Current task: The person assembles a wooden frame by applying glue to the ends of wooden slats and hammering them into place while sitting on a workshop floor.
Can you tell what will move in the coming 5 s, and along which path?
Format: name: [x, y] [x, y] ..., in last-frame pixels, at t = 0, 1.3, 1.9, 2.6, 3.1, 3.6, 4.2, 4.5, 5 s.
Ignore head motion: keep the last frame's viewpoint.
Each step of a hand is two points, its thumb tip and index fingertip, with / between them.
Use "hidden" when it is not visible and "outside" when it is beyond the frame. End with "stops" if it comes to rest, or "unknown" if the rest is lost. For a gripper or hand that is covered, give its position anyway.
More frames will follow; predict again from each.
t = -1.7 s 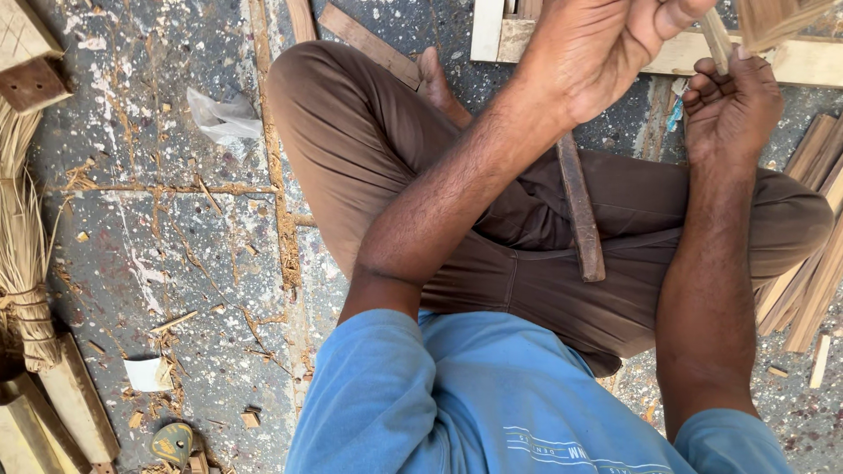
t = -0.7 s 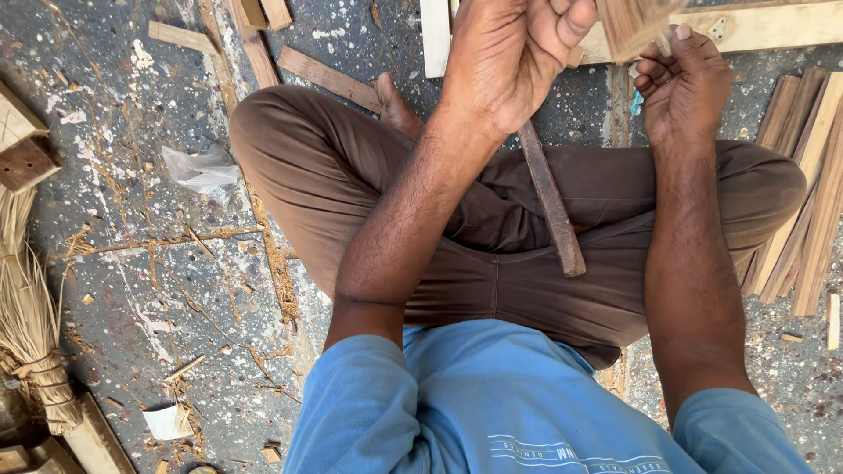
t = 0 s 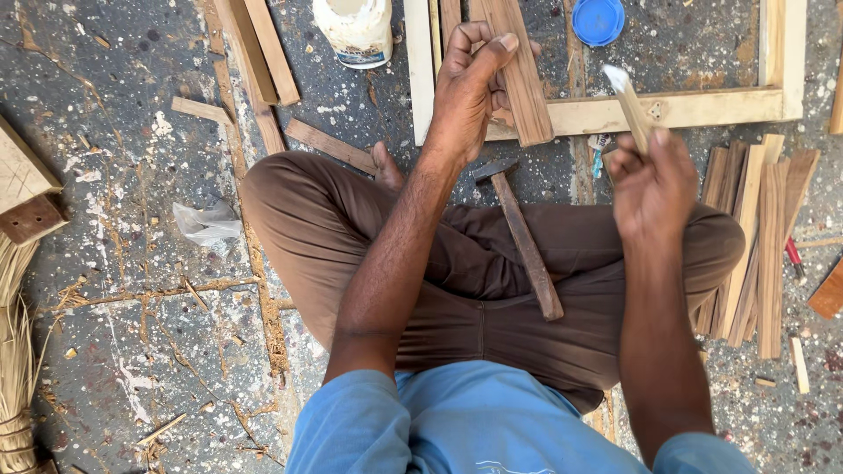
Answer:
dark brown wooden slat: [511, 46] [509, 10] [510, 8] [510, 11] [507, 9] [501, 31] [503, 35] stops
small wooden glue applicator stick: [634, 113] [610, 156] [577, 164] [610, 153] [577, 169] [657, 147] [638, 138] [660, 136] [713, 109]
left hand: [504, 43]/[501, 32] [504, 30]/outside [501, 27]/outside [502, 30]/outside [498, 31]/[494, 2] [502, 44]/[523, 18] [501, 46]/[529, 27] [504, 52]/[532, 28] [505, 54]/[534, 37]
right hand: [663, 137]/[653, 136] [636, 189]/[646, 179] [607, 211]/[613, 199] [631, 195]/[634, 186] [606, 206]/[611, 192] [678, 197]/[691, 180] [644, 188]/[667, 177] [672, 187]/[691, 180] [703, 171]/[723, 162]

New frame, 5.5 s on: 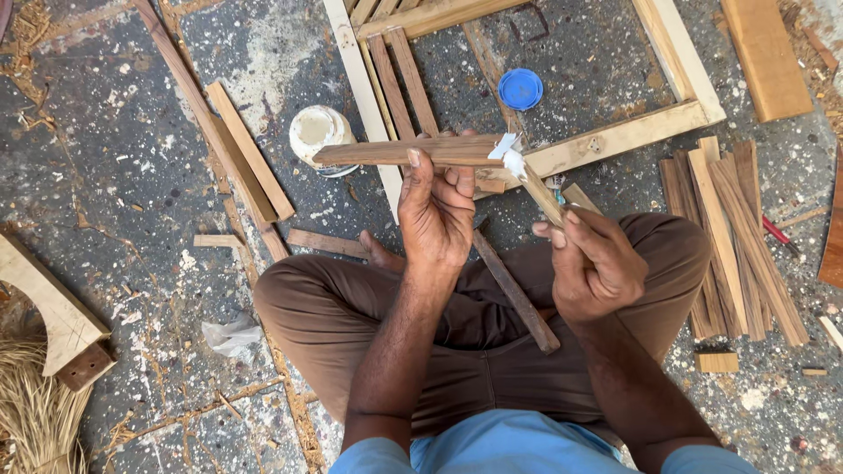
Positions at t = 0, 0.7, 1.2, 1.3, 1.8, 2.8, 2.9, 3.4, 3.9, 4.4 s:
dark brown wooden slat: [412, 151] [414, 153] [411, 152] [412, 150] [416, 150] [412, 146] [412, 141] [410, 145] [359, 132] [422, 144]
small wooden glue applicator stick: [540, 194] [557, 189] [558, 156] [564, 170] [541, 175] [568, 178] [571, 180] [548, 170] [619, 143] [561, 131]
left hand: [413, 160]/[430, 145] [412, 160]/[430, 145] [412, 157]/[429, 147] [413, 156]/[430, 146] [410, 154]/[430, 144] [408, 150]/[427, 137] [407, 150]/[425, 137] [411, 152]/[427, 137] [453, 147]/[425, 117] [512, 163]/[499, 131]
right hand: [566, 226]/[569, 217] [582, 217]/[583, 209] [586, 198]/[589, 186] [585, 210]/[590, 197] [559, 215]/[562, 200] [605, 205]/[579, 189] [612, 211]/[593, 190] [569, 204]/[574, 187] [626, 186]/[637, 169] [582, 172]/[601, 138]

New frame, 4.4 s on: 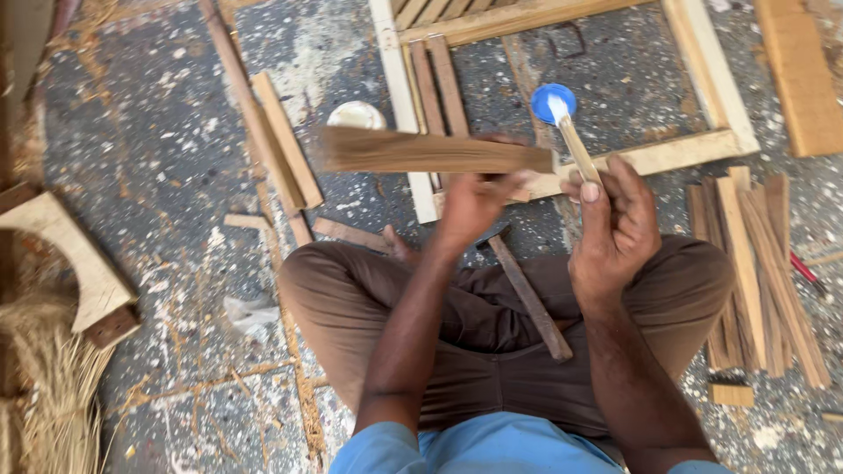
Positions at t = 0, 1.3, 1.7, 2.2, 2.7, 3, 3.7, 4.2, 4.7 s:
dark brown wooden slat: [441, 153] [149, 88] [155, 87] [170, 87] [210, 108] [254, 130] [265, 143] [272, 139] [271, 138]
small wooden glue applicator stick: [577, 147] [357, 98] [355, 128] [380, 110] [415, 94] [394, 86] [403, 85] [380, 90] [381, 84]
left hand: [527, 177]/[516, 145] [176, 105]/[127, 78] [187, 105]/[137, 83] [201, 105]/[153, 80] [237, 118]/[197, 77] [280, 130]/[258, 83] [296, 143]/[278, 94] [293, 144]/[285, 93] [294, 142]/[278, 90]
right hand: [595, 187]/[615, 156] [370, 99]/[376, 87] [359, 129]/[355, 122] [397, 91]/[400, 95] [446, 103]/[440, 95] [445, 114]/[439, 85] [451, 118]/[444, 102] [431, 135]/[423, 113] [428, 130]/[417, 109]

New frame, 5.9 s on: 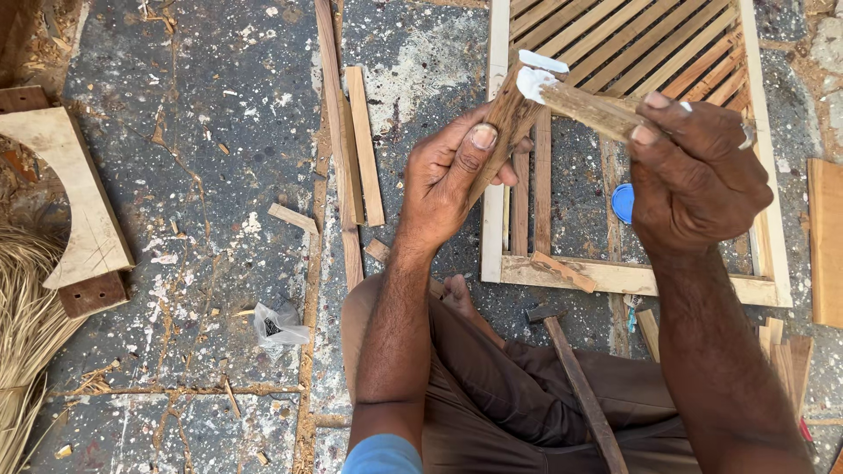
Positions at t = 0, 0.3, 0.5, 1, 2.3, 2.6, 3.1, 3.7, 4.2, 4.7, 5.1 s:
dark brown wooden slat: [477, 151] [479, 150] [480, 151] [481, 152] [481, 150] [483, 151] [487, 156] [484, 155] [401, 121] [431, 151] [531, 188]
small wooden glue applicator stick: [593, 111] [606, 113] [592, 104] [593, 109] [600, 110] [608, 120] [631, 77] [634, 114] [490, 144] [459, 179] [459, 179]
left hand: [486, 139]/[508, 104] [488, 140]/[511, 107] [491, 140]/[513, 109] [493, 138]/[517, 109] [493, 137]/[516, 109] [494, 137]/[518, 113] [500, 139]/[521, 115] [496, 138]/[519, 117] [392, 113]/[401, 80] [423, 126]/[424, 100] [546, 170]/[505, 144]
right hand: [629, 138]/[638, 141] [641, 136]/[643, 146] [633, 129]/[632, 133] [632, 135]/[630, 144] [652, 137]/[643, 143] [657, 142]/[650, 146] [679, 111]/[659, 112] [660, 141]/[652, 143] [513, 164]/[509, 151] [502, 213]/[505, 192] [537, 264]/[542, 245]

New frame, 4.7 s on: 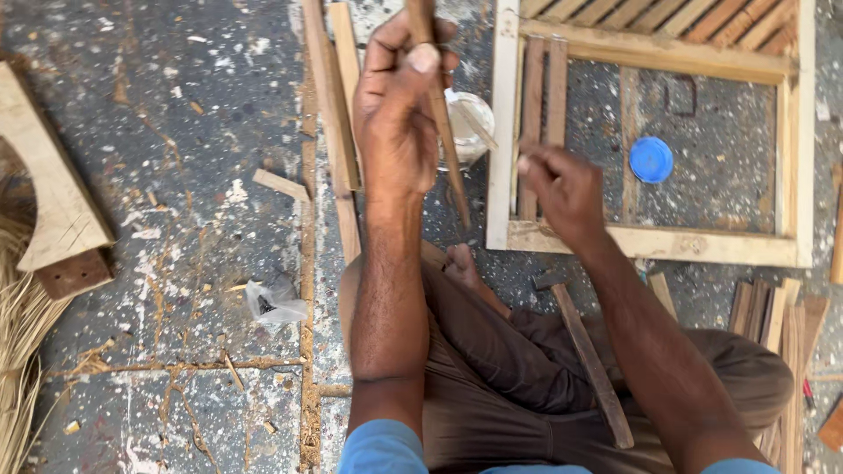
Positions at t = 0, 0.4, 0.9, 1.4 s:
dark brown wooden slat: [436, 99] [552, 134] [568, 163] [561, 183]
left hand: [426, 68]/[426, 32] [572, 114]/[524, 81] [547, 191]/[535, 189] [543, 260]/[543, 240]
right hand: [518, 165]/[522, 140] [555, 219]/[561, 198] [567, 188]/[564, 182] [564, 194]/[559, 186]

